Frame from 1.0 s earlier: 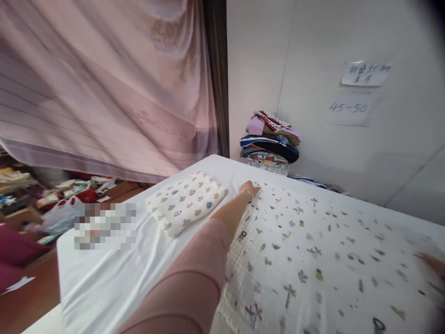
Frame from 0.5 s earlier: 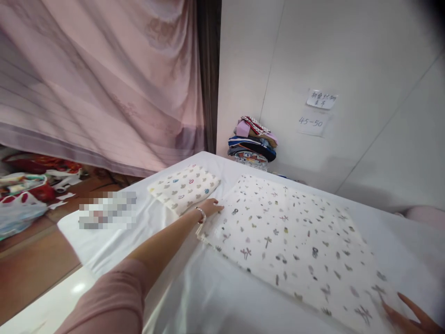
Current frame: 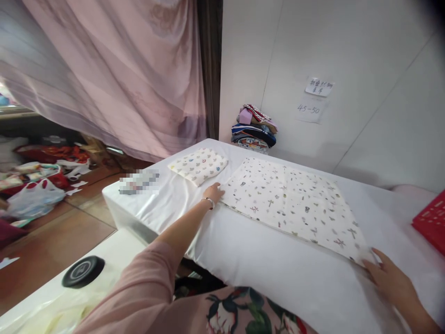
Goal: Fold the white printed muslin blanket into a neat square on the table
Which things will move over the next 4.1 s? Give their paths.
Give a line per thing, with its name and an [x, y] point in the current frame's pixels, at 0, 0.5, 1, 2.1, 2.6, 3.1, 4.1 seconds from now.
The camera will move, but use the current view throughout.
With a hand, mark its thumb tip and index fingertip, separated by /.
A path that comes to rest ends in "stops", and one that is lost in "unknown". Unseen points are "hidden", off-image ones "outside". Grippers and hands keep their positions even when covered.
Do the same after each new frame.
left hand: [222, 192]/[219, 185] [253, 218]/[255, 215] [258, 213]/[258, 215] [264, 218]/[266, 221] stops
right hand: [365, 257]/[371, 244] [289, 232]/[284, 227] [285, 224]/[279, 224] [283, 225]/[278, 222] stops

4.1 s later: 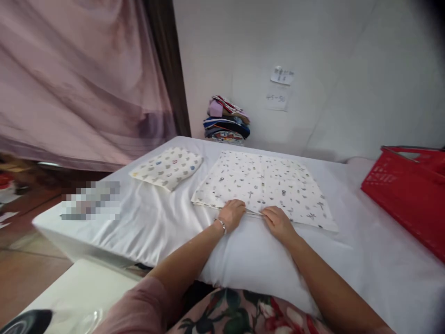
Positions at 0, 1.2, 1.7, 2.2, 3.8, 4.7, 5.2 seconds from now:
left hand: [245, 211]/[247, 213] [258, 219]/[259, 218] [257, 222]/[254, 223] [258, 220]/[256, 218] [258, 212]/[258, 215] [260, 220]/[259, 220] [259, 219]/[258, 218]

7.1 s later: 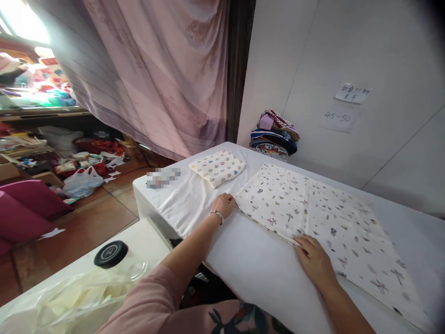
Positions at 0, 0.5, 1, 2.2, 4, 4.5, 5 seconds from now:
white printed muslin blanket: [307, 209] [307, 209] [306, 210] [309, 211] [300, 203] [304, 205] [301, 210]
left hand: [234, 200]/[234, 202] [236, 195]/[232, 205] [234, 200]/[231, 198] [238, 205]/[231, 204] [230, 194]/[226, 193] [231, 198]/[228, 194] [229, 204]/[228, 198]
right hand: [298, 245]/[294, 240] [298, 245]/[294, 241] [297, 246]/[293, 241] [298, 246]/[293, 242] [399, 299]/[410, 313] [426, 310]/[430, 309] unknown

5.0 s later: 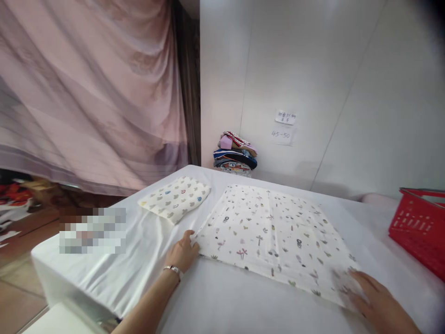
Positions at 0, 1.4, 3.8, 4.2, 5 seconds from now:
left hand: [195, 242]/[194, 234] [224, 195]/[220, 197] [215, 206]/[210, 204] [211, 216]/[207, 215] [211, 209]/[210, 210]

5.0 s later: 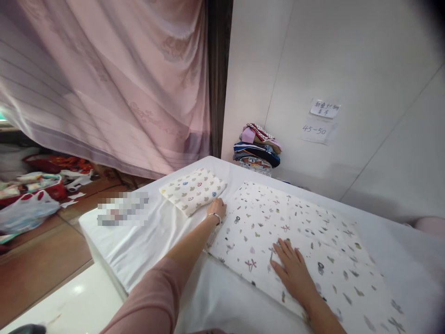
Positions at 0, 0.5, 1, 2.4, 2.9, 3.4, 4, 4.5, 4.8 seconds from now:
left hand: [224, 206]/[223, 207] [228, 204]/[225, 204] [227, 200]/[226, 200] [236, 193]/[233, 192] [237, 191]/[234, 191] [237, 189]/[235, 190] [230, 200]/[229, 199] [220, 216]/[219, 215] [219, 223]/[215, 220]
right hand: [273, 262]/[273, 245] [277, 260]/[276, 248] [284, 259]/[281, 246] [282, 260]/[278, 250] stops

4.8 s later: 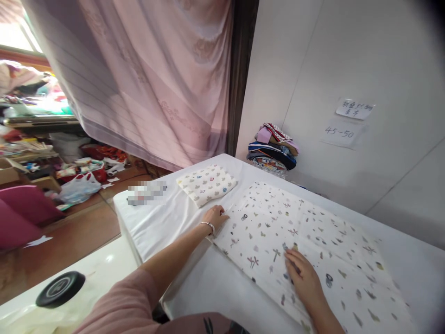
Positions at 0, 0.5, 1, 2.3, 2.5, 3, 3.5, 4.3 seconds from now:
left hand: [227, 217]/[223, 214] [228, 214]/[225, 214] [223, 212]/[224, 213] [230, 211]/[229, 207] [229, 211]/[229, 209] [230, 210]/[226, 210] [227, 213]/[225, 212] [217, 225]/[216, 223]

